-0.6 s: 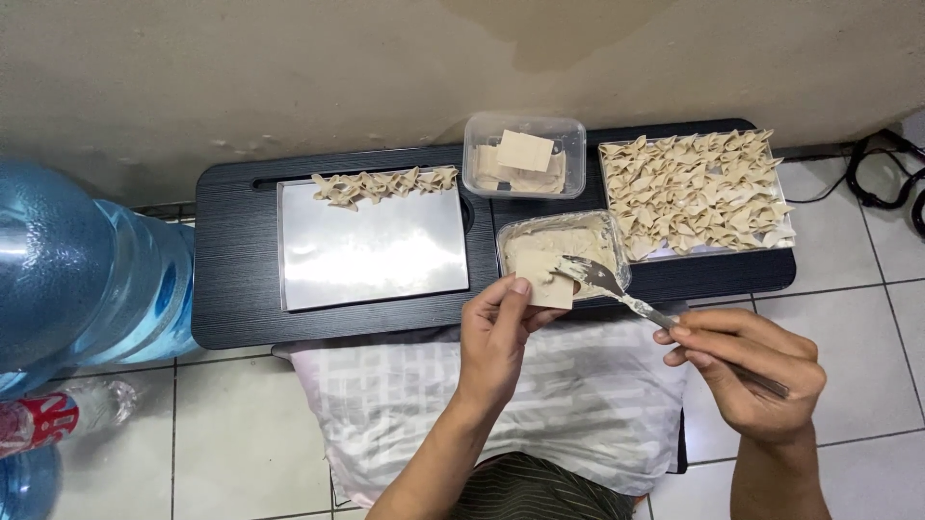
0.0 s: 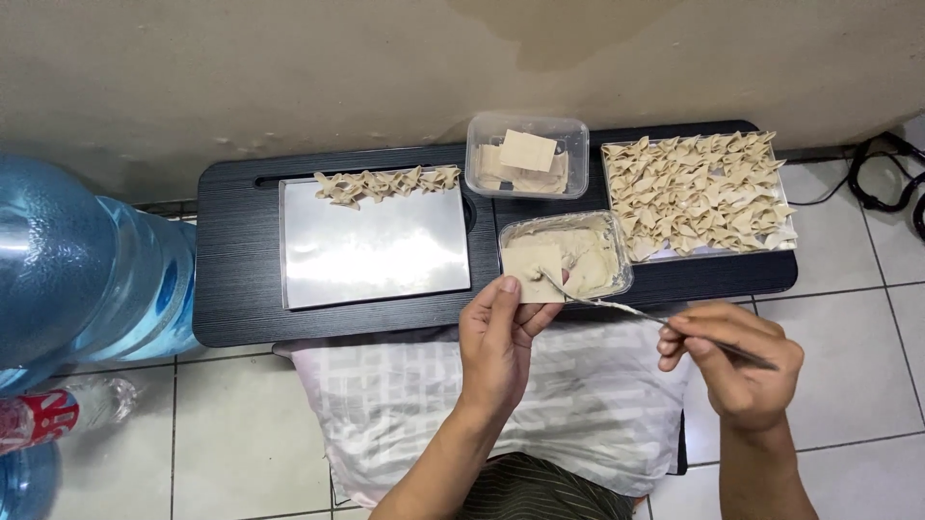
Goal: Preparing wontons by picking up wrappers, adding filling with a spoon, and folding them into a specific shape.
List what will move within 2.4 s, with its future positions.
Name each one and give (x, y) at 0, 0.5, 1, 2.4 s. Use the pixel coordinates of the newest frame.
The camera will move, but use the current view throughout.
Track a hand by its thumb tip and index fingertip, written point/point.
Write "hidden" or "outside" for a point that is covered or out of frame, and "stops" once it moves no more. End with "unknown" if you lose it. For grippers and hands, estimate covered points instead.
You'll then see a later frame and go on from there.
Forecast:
metal fork: (653, 319) (669, 315) (681, 313) (660, 320)
left hand: (508, 281)/(538, 280) (506, 285)/(534, 282) (527, 292)/(551, 302) (526, 301)/(568, 293)
right hand: (691, 340)/(678, 327) (699, 333)/(708, 321) (702, 327)/(704, 311) (695, 342)/(684, 323)

